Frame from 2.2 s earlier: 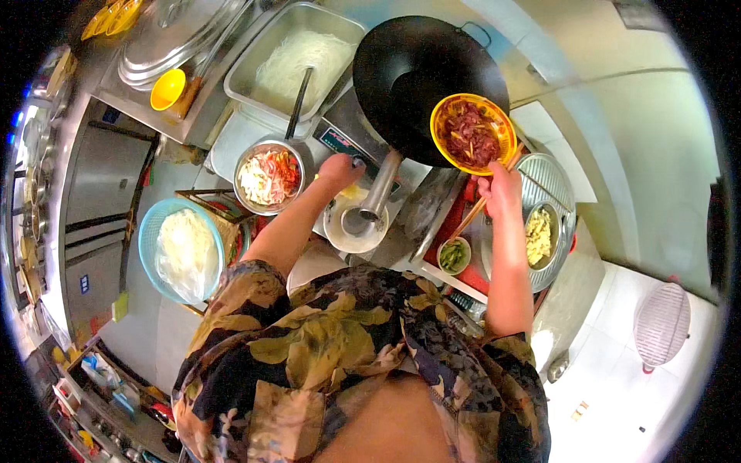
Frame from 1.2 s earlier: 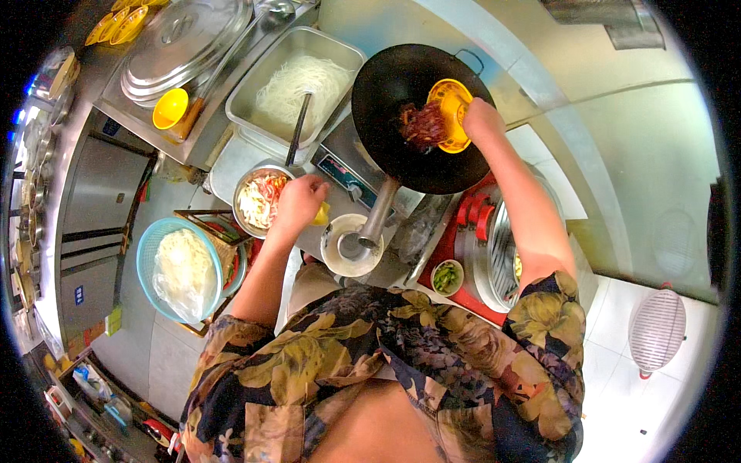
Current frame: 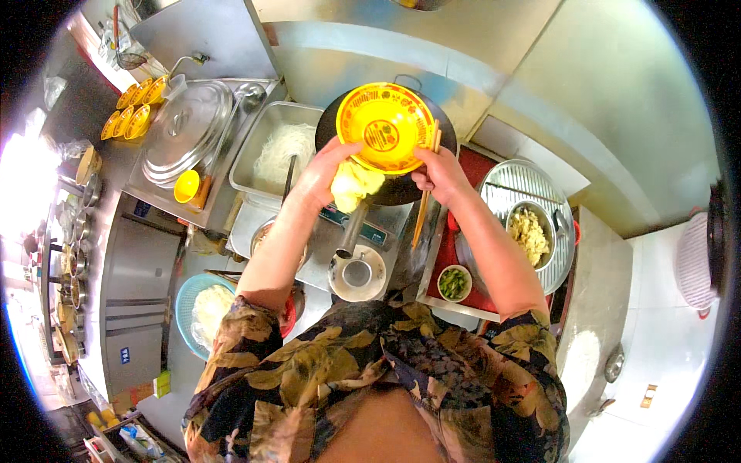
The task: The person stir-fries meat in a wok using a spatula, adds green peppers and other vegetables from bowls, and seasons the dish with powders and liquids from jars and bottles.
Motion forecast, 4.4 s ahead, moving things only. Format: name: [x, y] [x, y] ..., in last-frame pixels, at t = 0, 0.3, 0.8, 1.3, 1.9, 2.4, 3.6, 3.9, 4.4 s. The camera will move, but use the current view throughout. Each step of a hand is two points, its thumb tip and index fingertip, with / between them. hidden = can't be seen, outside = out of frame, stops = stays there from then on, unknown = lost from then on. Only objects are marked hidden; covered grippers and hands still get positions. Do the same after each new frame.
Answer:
yellow patterned bowl: [386, 128] [361, 123] [344, 102] [344, 107] [356, 127] [358, 164] [572, 292] [585, 301] [599, 310]
pair of wooden chopsticks: [426, 191] [473, 148] [418, 164] [405, 165] [428, 150] [439, 151] [546, 341] [553, 331] [602, 320]
yellow cloth: [354, 184] [332, 181] [337, 159] [343, 156] [338, 171] [328, 202] [493, 298] [485, 276] [524, 306]
long metal spatula: [558, 229] [558, 229] [558, 229] [558, 229] [558, 229] [558, 229] [553, 250] [548, 248] [562, 258]
sliced marinated meat: [390, 163] [390, 163] [376, 159] [375, 158] [388, 157] stops
left hand: [357, 142]/[364, 134] [336, 149]/[338, 125] [344, 134]/[315, 102] [347, 131]/[320, 100] [350, 133]/[332, 119] [337, 146]/[349, 153] [515, 285]/[509, 278] [509, 277]/[506, 272] [544, 291]/[533, 287]
right hand: [416, 146]/[409, 150] [499, 113]/[473, 117] [424, 162]/[417, 155] [403, 166]/[400, 156] [430, 147]/[424, 142] [450, 144]/[439, 142] [573, 311]/[571, 309] [577, 313]/[574, 313] [613, 312]/[603, 311]

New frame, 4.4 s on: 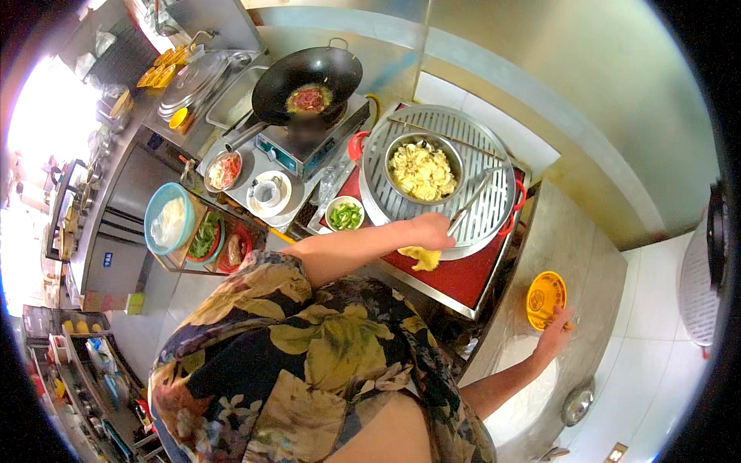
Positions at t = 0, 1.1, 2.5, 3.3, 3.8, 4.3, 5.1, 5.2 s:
pair of wooden chopsticks: [552, 319] [263, 140] [230, 139] stops
yellow cloth: [421, 257] [272, 206] [246, 177] stops
long metal spatula: [471, 199] [310, 91] [327, 105] [320, 107] [320, 108] [330, 102] [316, 110] [319, 99]
sliced marinated meat: [309, 100] [309, 100] [305, 100] [305, 100] [295, 94] [308, 94] stops
left hand: [449, 243]/[438, 238] [282, 173]/[288, 160] [250, 149]/[246, 152] [246, 148]/[243, 148] stops
right hand: [568, 309]/[557, 308] [274, 148]/[278, 145] [333, 134]/[332, 112] [325, 127]/[324, 110] [328, 126]/[324, 109] [335, 124]/[334, 109] [324, 127]/[321, 112] [325, 120]/[323, 106]

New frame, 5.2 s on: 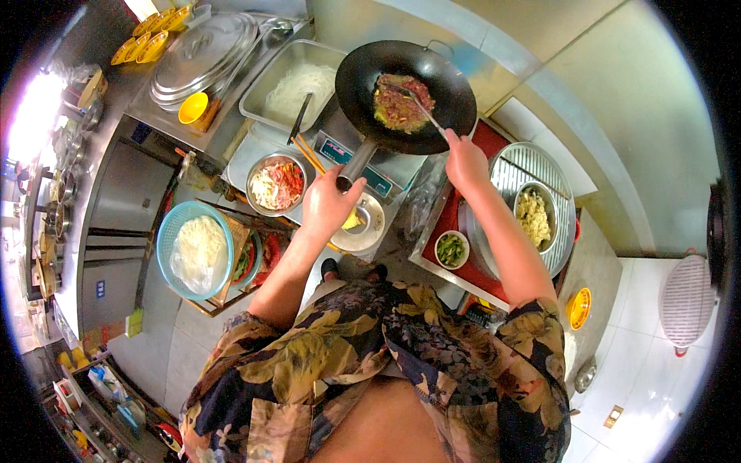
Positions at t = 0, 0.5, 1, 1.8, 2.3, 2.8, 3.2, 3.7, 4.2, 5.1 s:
pair of wooden chopsticks: [314, 157] [312, 161] [301, 167] [293, 140] [219, 138] [253, 159] [268, 159] [263, 149] [255, 154] [255, 154]
yellow cloth: [351, 220] [352, 218] [341, 224] [304, 204] [230, 194] [219, 176] [234, 167] [251, 176] [338, 207] [347, 204]
long metal spatula: [427, 115] [442, 124] [425, 125] [428, 125] [407, 128] [427, 130] [434, 140] [445, 120] [418, 120] [462, 116]
sliced marinated meat: [403, 102] [403, 106] [395, 109] [392, 101] [387, 98] [386, 102] [388, 100] [396, 102] [387, 97] [398, 104]
left hand: [360, 181]/[341, 169] [362, 181]/[338, 169] [349, 183]/[327, 176] [309, 174]/[321, 162] [232, 168]/[243, 153] [246, 176]/[246, 176] [259, 173]/[259, 172] [262, 155]/[260, 157] [352, 183]/[347, 183] [359, 177]/[357, 187]
right hand: [453, 154]/[450, 134] [470, 158]/[465, 139] [457, 158]/[451, 140] [447, 168]/[447, 146] [437, 165]/[435, 140] [446, 174]/[447, 147] [453, 188]/[455, 158] [458, 165]/[461, 142] [437, 153]/[430, 130] [496, 123]/[500, 125]

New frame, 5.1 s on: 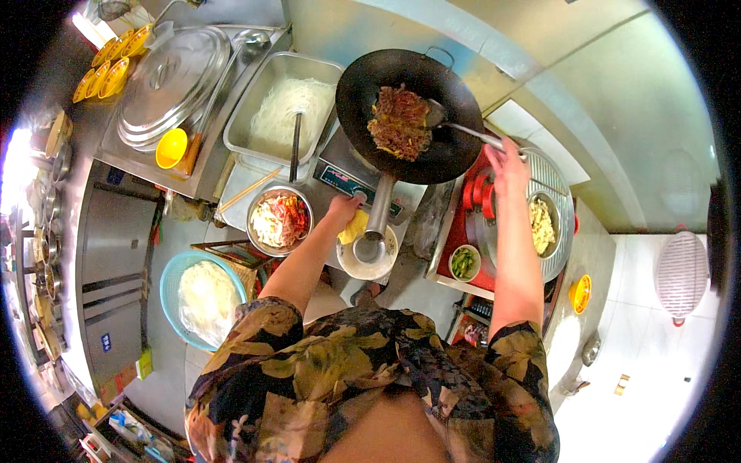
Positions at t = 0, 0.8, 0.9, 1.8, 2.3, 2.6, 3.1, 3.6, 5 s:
yellow cloth: [353, 227] [353, 224] [354, 225] [357, 225] [380, 266] [415, 280] [435, 279] [430, 281] [283, 253]
long metal spatula: [469, 131] [433, 138] [443, 139] [430, 164] [473, 125] [452, 138] [457, 171] [460, 177] [450, 136]
small white bowl: [464, 263] [464, 263] [464, 263] [464, 263] [464, 263] [464, 263] [464, 263] [460, 261] [310, 199]
sliced marinated meat: [401, 122] [404, 119] [407, 117] [408, 119] [405, 118] [405, 133] [423, 132] [426, 133] [408, 117]
chopped green peppers: [463, 263] [463, 263] [463, 263] [463, 263] [463, 263] [463, 263] [462, 263] [459, 261] [312, 201]
left hand: [362, 197]/[360, 208] [360, 197]/[362, 205] [360, 197]/[362, 205] [362, 197]/[364, 205] [397, 244]/[397, 244] [437, 254]/[429, 248] [456, 258]/[447, 248] [447, 262]/[441, 249] [269, 204]/[268, 196]
right hand: [506, 140]/[508, 139] [435, 172]/[432, 157] [443, 171]/[440, 156] [441, 193]/[439, 178] [506, 126]/[507, 128] [479, 157]/[476, 145] [468, 192]/[463, 181] [474, 202]/[466, 190] [453, 170]/[449, 153]

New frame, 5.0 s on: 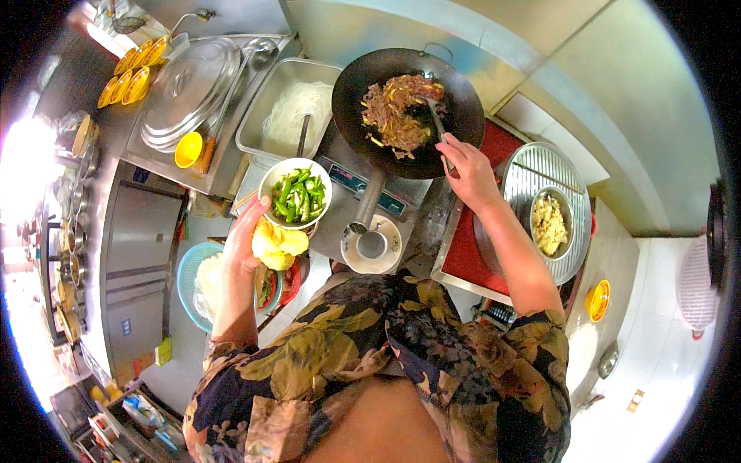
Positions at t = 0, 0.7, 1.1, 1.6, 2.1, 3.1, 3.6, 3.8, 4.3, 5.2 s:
yellow cloth: [278, 244] [265, 200] [267, 212] [296, 202] [284, 216] [286, 213] stops
long metal spatula: [440, 130] [430, 159] [437, 148] [482, 120] [435, 115] [414, 140] [419, 137] [416, 152] [422, 148] [439, 170]
small white bowl: [295, 193] [282, 147] [281, 160] [311, 151] [293, 164] [297, 162] stops
chopped green peppers: [298, 196] [285, 151] [283, 165] [313, 155] [296, 169] [301, 167] stops
left hand: [263, 199]/[267, 192] [253, 154]/[267, 153] [255, 168]/[268, 166] [279, 159]/[291, 156] [268, 174]/[280, 173] [270, 171]/[280, 169] stops
right hand: [446, 164]/[439, 146] [444, 208]/[433, 181] [450, 178]/[444, 163] [498, 124]/[499, 120] [459, 127]/[457, 116] [426, 177]/[415, 153] [424, 163]/[418, 143] [427, 183]/[419, 165] [435, 173]/[429, 161] [462, 208]/[447, 186]

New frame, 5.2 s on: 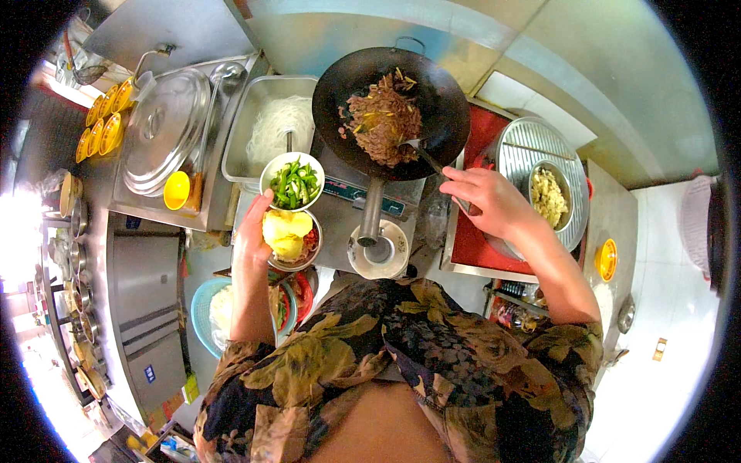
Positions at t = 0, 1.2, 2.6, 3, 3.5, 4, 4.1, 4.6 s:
yellow cloth: [286, 233] [301, 149] [348, 133] [432, 258] [439, 259] [355, 275] [361, 276] [337, 256]
long metal spatula: [437, 168] [441, 155] [481, 151] [491, 162] [492, 131] [437, 116] [433, 113] [440, 126]
small white bowl: [292, 182] [340, 111] [401, 91] [474, 245] [467, 241] [471, 245] stops
sliced marinated meat: [382, 118] [392, 119] [397, 125] [397, 125] [397, 125] [383, 123] [379, 125] [374, 117]
chopped green peppers: [294, 184] [328, 114] [387, 121] [387, 121] [387, 121] [373, 120] [366, 125] [360, 119]
left hand: [266, 193]/[276, 188] [315, 104]/[314, 109] [364, 97]/[339, 75] [449, 241]/[445, 233] [458, 240]/[444, 229] [347, 224]/[373, 231] [364, 230]/[383, 230] [345, 219]/[342, 225]
right hand: [465, 202]/[447, 183] [454, 186]/[449, 169] [497, 172]/[499, 160] [511, 165]/[506, 159] [523, 123]/[518, 120] [471, 111]/[467, 112] [473, 109]/[466, 107] [482, 114]/[477, 117]

